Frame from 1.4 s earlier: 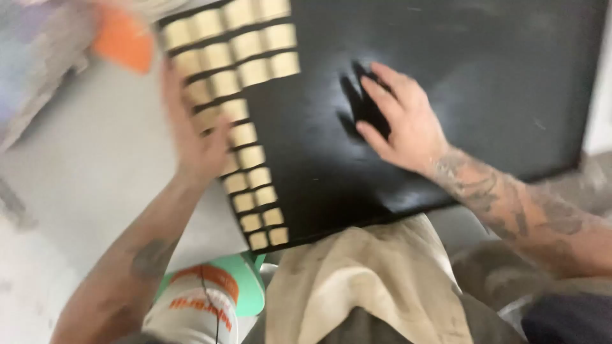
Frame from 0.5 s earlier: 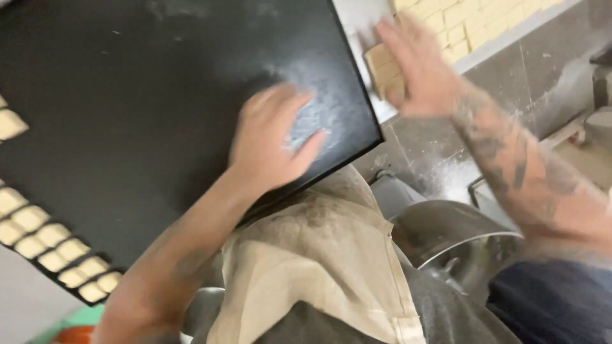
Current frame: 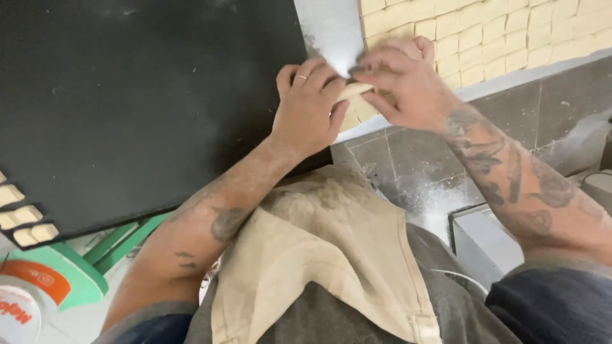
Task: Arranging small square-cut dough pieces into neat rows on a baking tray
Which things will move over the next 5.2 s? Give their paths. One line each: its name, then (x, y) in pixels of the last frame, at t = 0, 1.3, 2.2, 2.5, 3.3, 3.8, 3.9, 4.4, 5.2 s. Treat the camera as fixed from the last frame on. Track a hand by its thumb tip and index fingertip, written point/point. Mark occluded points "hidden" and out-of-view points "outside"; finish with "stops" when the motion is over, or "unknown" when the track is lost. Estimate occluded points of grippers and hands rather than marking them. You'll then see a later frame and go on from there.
bunch of square dough pieces: (345, 95) (337, 100) (231, 157) (83, 179) (5, 86) outside outside outside (15, 114)
bunch of square dough pieces: (363, 90) (367, 94) (303, 138) (210, 155) outside outside outside outside outside
left hand: (346, 101)/(341, 88) (356, 111)/(339, 84) (240, 180)/(240, 133) (99, 191)/(81, 152) (5, 100)/(2, 88) outside (0, 136)/outside (22, 139)/outside (21, 120)/outside
right hand: (360, 96)/(350, 78) (359, 106)/(361, 80) (331, 155)/(307, 109) (225, 154)/(219, 130) (6, 87)/outside (43, 123)/(17, 105) (37, 118)/(24, 106) (10, 135)/outside (22, 124)/(26, 115)

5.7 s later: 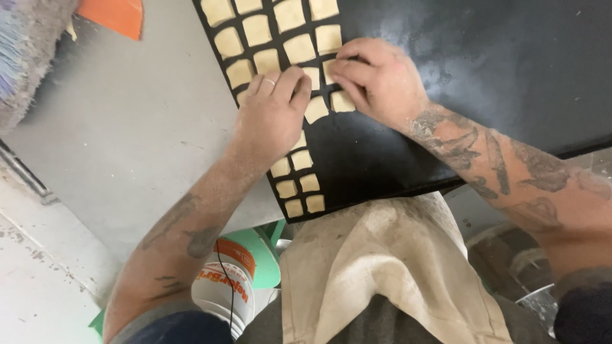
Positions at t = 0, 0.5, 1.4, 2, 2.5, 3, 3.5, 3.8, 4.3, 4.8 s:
left hand: (294, 90)/(305, 78) (286, 61)/(299, 42) (306, 97)/(307, 79) (308, 84)/(310, 77) (307, 88)/(311, 77) (311, 113)/(313, 105) (310, 134)/(303, 113) (274, 126)/(234, 86) (493, 81)/(485, 37) outside
right hand: (330, 75)/(332, 70) (326, 45)/(327, 41) (350, 120)/(351, 111) (356, 117)/(355, 104) (353, 116)/(353, 104) (343, 107)/(343, 96) (375, 133)/(380, 102) (477, 157)/(539, 115) outside outside

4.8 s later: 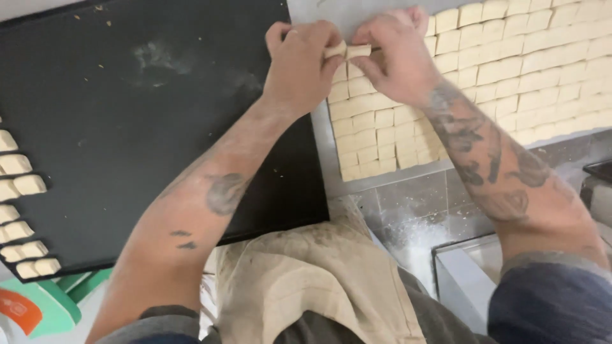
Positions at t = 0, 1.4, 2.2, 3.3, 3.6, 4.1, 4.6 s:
bunch of square dough pieces: (336, 51) (344, 124) outside (2, 253) outside (33, 252) (29, 259)
bunch of square dough pieces: (359, 52) (367, 118) (184, 212) (47, 241) (43, 249) (47, 256) (42, 263)
left hand: (339, 55)/(334, 54) (348, 142)/(347, 112) (40, 252)/(20, 232) (27, 253)/(18, 239) (12, 252)/(16, 240) (59, 257)/(49, 252) (58, 275)/(55, 269)
right hand: (355, 60)/(356, 44) (368, 132)/(360, 104) (181, 220)/(179, 190) (65, 240)/(41, 234) (67, 247)/(31, 236) (62, 264)/(53, 261) (55, 282)/(54, 279)

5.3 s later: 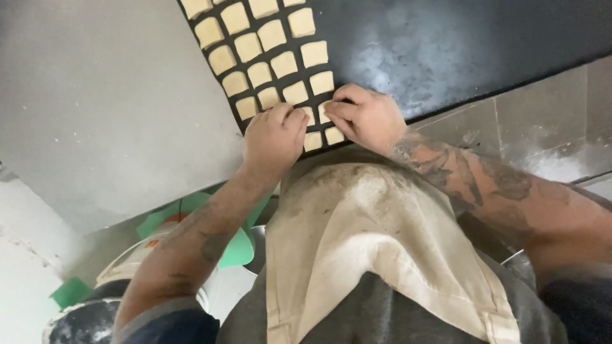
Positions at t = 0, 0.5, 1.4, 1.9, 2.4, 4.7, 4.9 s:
bunch of square dough pieces: (305, 113) (300, 96) stops
bunch of square dough pieces: (326, 111) (320, 77) stops
left hand: (306, 119)/(299, 115) (304, 60)/(300, 54) outside outside outside outside outside
right hand: (330, 111)/(330, 111) (397, 96)/(394, 91) outside outside outside unknown

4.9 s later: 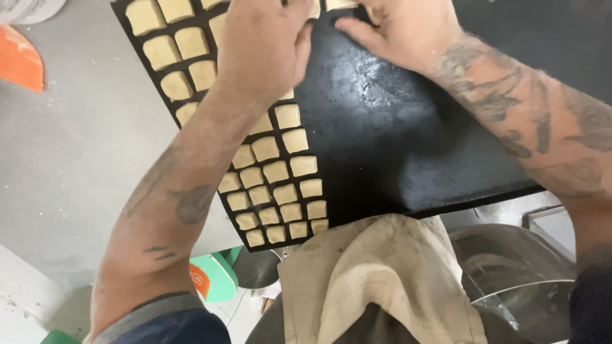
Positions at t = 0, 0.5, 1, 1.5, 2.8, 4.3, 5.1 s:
bunch of square dough pieces: (314, 9) (316, 35) (325, 43) stops
bunch of square dough pieces: (341, 4) (344, 32) (362, 37) stops
left hand: (302, 31)/(302, 8) (316, 49)/(310, 37) (389, 81)/(372, 65) outside outside outside outside
right hand: (340, 24)/(388, 30) (341, 42)/(350, 26) (462, 161)/(451, 135) outside outside outside outside

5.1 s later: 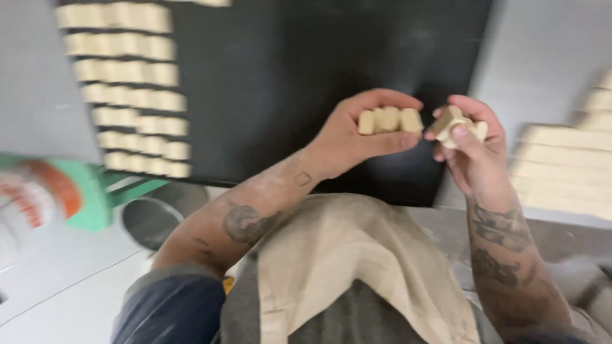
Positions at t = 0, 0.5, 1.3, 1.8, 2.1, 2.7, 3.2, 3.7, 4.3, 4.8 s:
bunch of square dough pieces: (389, 120) (188, 20) (177, 47) (168, 47) (151, 63) (217, 82) (203, 89) (199, 76) (240, 90) (240, 90)
bunch of square dough pieces: (457, 127) (246, 40) (241, 71) (246, 67) (234, 84) (226, 78) (229, 110) (229, 95) (263, 93) (263, 93)
left hand: (408, 137)/(415, 107) (205, 35)/(197, 12) (199, 63)/(186, 42) (175, 66)/(190, 38) (188, 80)/(161, 61) (216, 94)/(215, 84) (201, 112)/(216, 84) (202, 109)/(216, 94) (399, 157)/(410, 129) (552, 160)/(547, 151)
right hand: (455, 131)/(452, 102) (238, 42)/(240, 25) (253, 79)/(236, 56) (237, 72)/(239, 45) (245, 98)/(236, 61) (240, 90)/(236, 83) (243, 122)/(232, 95) (233, 133)/(237, 109) (483, 183)/(522, 144) (553, 158)/(555, 148)

